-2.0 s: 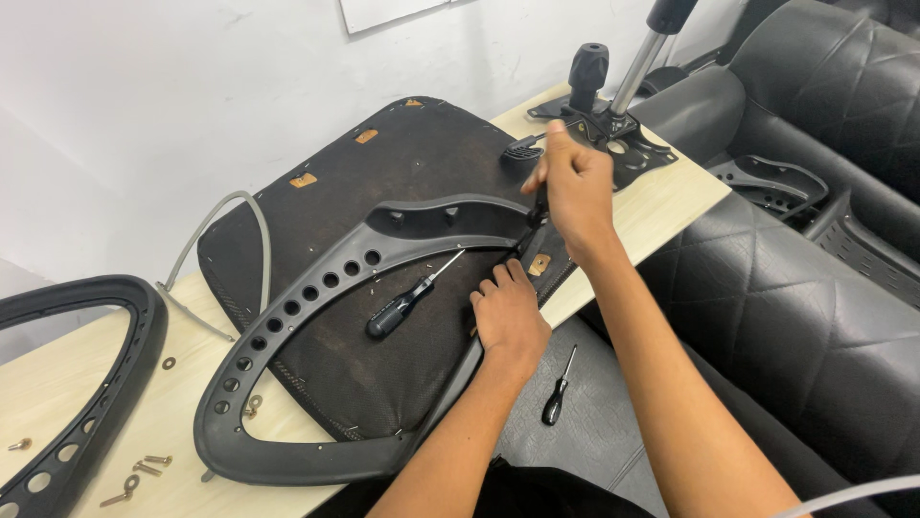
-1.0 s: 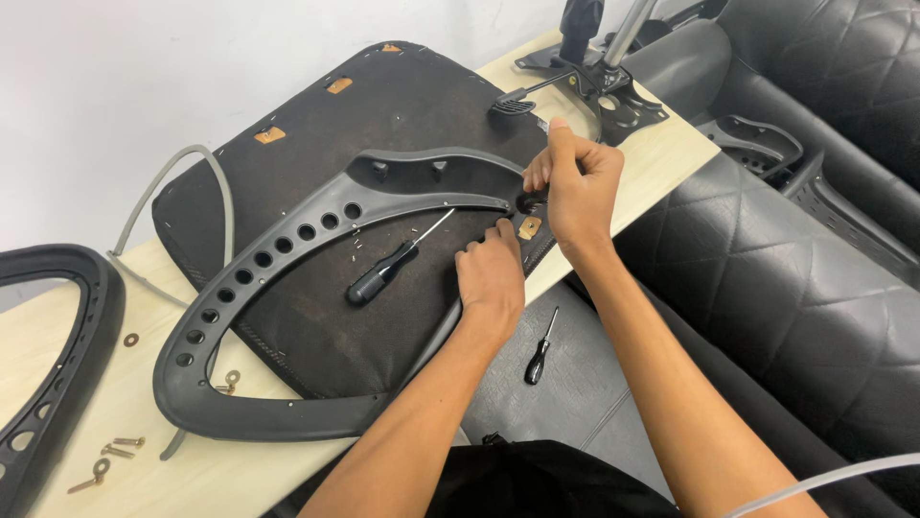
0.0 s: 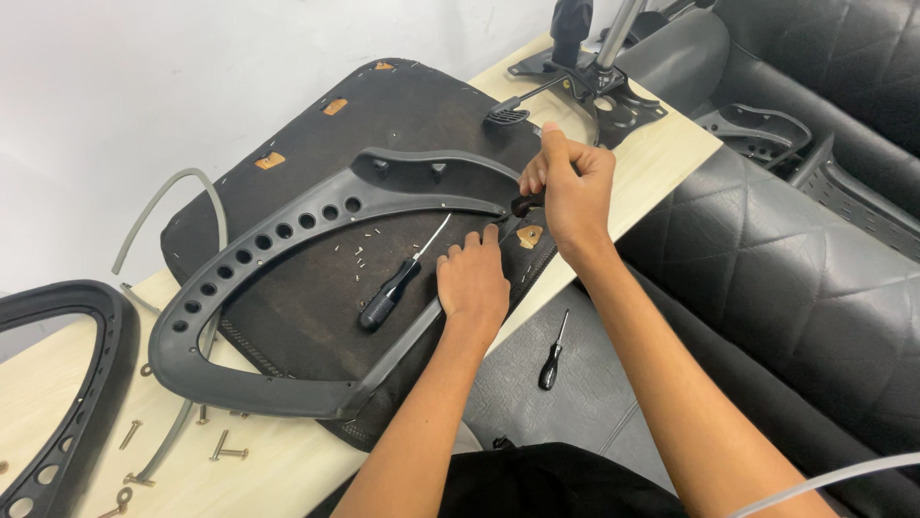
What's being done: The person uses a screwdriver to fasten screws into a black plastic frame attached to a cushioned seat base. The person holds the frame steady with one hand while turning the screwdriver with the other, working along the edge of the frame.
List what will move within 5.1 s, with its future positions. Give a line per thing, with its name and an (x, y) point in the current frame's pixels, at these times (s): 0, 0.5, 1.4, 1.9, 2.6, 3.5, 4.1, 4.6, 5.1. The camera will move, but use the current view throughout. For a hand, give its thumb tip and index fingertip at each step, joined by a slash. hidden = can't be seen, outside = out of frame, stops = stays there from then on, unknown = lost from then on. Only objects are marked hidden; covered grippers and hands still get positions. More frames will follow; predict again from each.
large black-handled screwdriver: (525, 203) (545, 186) (542, 184) (539, 179) (540, 176) (541, 169) (483, 202) (480, 269) (400, 337)
left hand: (492, 279)/(487, 228) (497, 283)/(486, 249) (490, 283)/(492, 216) (493, 280)/(494, 217) (491, 281)/(493, 219) (477, 255)/(471, 247) (373, 285)/(356, 281) (366, 271)/(360, 278) (296, 303)/(309, 292)
right hand: (548, 120)/(544, 184) (586, 103)/(576, 162) (574, 97)/(571, 159) (575, 86)/(558, 150) (580, 75)/(555, 126) (569, 78)/(568, 135) (456, 65)/(466, 136) (405, 155)/(432, 211) (306, 315)/(311, 308)

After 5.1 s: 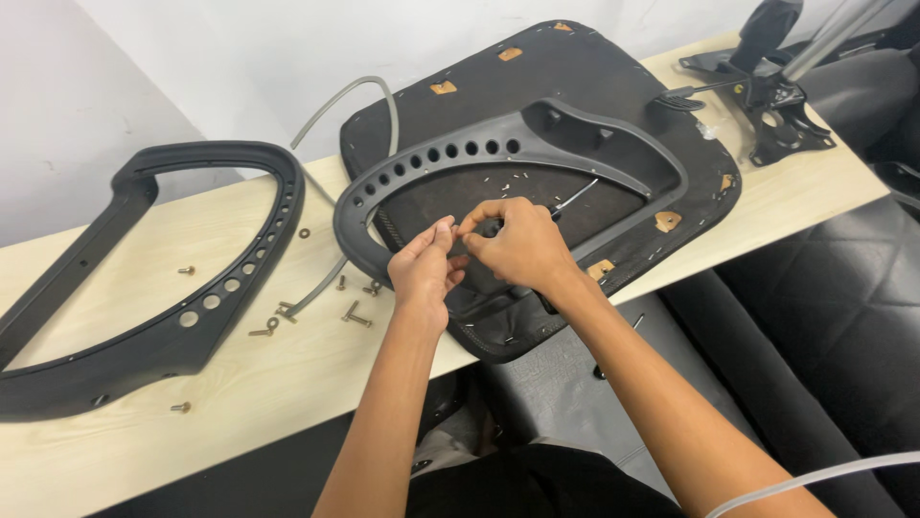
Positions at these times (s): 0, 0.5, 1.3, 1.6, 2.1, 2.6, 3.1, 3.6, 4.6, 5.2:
black plastic armrest frame with holes: (503, 140) (503, 140) (496, 131) (505, 134) (510, 133) (508, 136) (511, 137) (541, 140) (513, 133) (516, 138)
large black-handled screwdriver: (535, 285) (491, 291) (506, 253) (430, 212) (407, 212) (422, 215) (445, 239) (415, 149) (357, 148) (354, 113)
small silver screw: (456, 230) (414, 229) (417, 204) (377, 209) (376, 213) (376, 218) (367, 215) hidden hidden hidden
left hand: (445, 225)/(454, 220) (419, 232)/(424, 225) (375, 228)/(364, 219) (353, 233)/(330, 230) (345, 218)/(359, 221) (353, 214)/(365, 218) (364, 216)/(358, 223) (371, 221)/(357, 224) (378, 228)/(358, 224) (369, 226)/(363, 226)
right hand: (465, 236)/(465, 233) (416, 229)/(423, 240) (422, 202)/(431, 207) (381, 209)/(388, 205) (377, 211)/(384, 205) (380, 218)/(393, 216) (368, 213)/(387, 217) (412, 49)/(425, 94) (359, 72)/(373, 120) (323, 72)/(356, 68)

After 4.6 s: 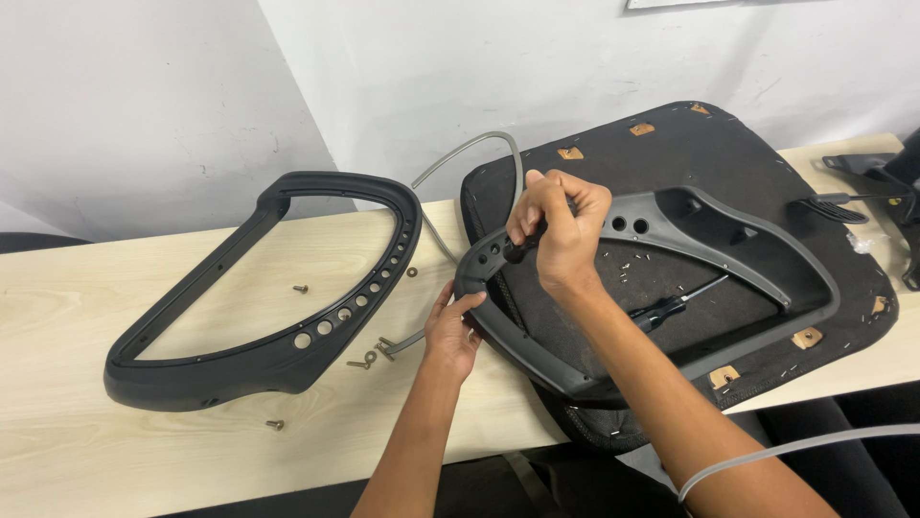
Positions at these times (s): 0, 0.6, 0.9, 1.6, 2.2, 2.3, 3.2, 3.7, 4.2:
large black-handled screwdriver: (517, 249) (519, 213) (519, 210) (513, 215) (510, 214) (510, 216) (525, 219) (513, 217) (516, 222)
right hand: (537, 177)/(540, 225) (504, 175)/(526, 166) (531, 160)/(526, 147) (510, 180)/(508, 145) (515, 178)/(500, 144) (521, 174)/(502, 142) (524, 175)/(531, 170) (527, 189)/(511, 159) (524, 199)/(511, 163)

